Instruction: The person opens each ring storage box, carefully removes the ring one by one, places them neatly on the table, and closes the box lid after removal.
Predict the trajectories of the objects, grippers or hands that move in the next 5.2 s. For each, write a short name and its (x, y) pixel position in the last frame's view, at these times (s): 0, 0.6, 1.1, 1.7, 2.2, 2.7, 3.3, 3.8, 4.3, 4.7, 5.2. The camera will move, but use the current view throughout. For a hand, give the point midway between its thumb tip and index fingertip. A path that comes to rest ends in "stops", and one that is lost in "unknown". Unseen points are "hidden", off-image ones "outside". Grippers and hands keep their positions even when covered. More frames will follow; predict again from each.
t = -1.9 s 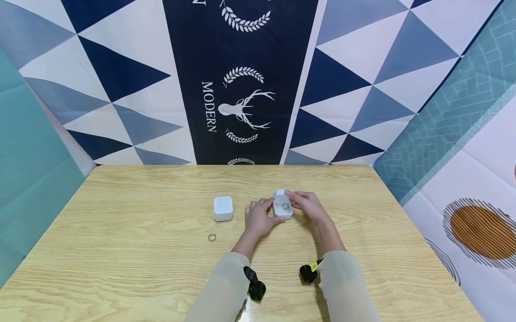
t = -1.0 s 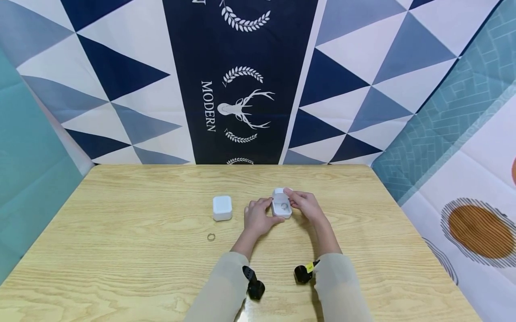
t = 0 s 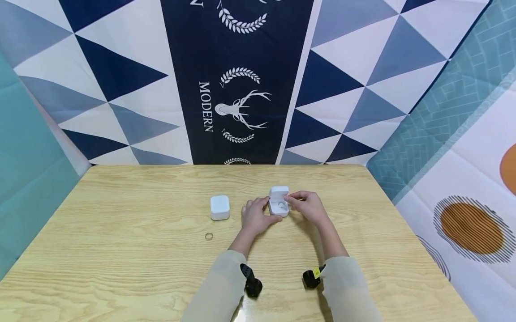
right hand: (295, 198) (292, 204) (288, 207) (288, 207) (288, 207) (288, 207) (290, 207) (291, 208) (292, 209) stops

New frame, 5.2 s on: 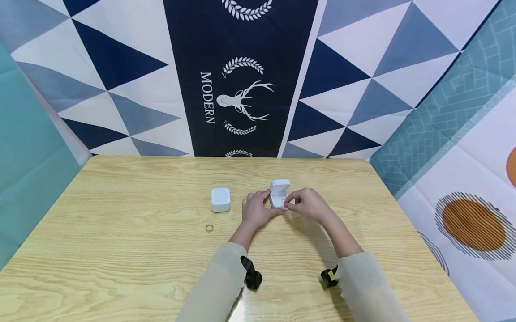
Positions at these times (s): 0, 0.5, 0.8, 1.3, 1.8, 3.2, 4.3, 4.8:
small metal ring: (283, 204) (281, 207) (280, 208) (278, 211) (276, 216) (271, 226) (264, 231) (262, 233)
right hand: (294, 206) (291, 211) (291, 212) (289, 215) (287, 219) (281, 227) (274, 233) (272, 236)

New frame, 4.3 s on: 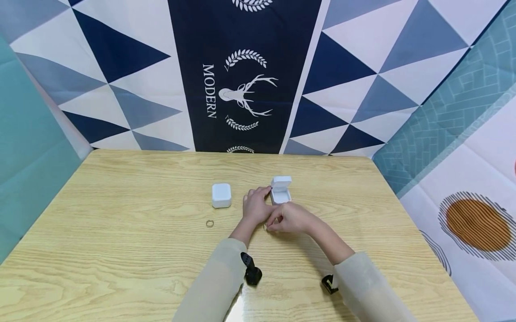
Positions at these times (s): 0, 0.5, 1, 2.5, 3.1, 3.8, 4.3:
right hand: (277, 230) (274, 232) (272, 233) (271, 233) (273, 230) (279, 218) (287, 197)

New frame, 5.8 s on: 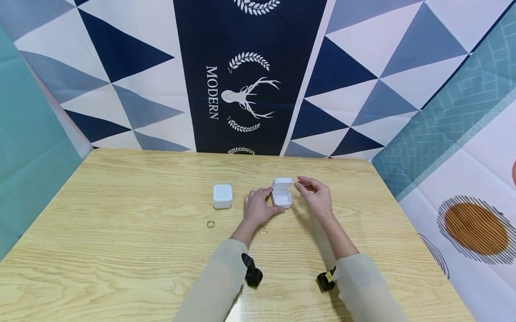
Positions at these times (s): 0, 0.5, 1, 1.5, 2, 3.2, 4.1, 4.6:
right hand: (305, 181) (301, 178) (298, 178) (296, 179) (294, 177) (294, 179) stops

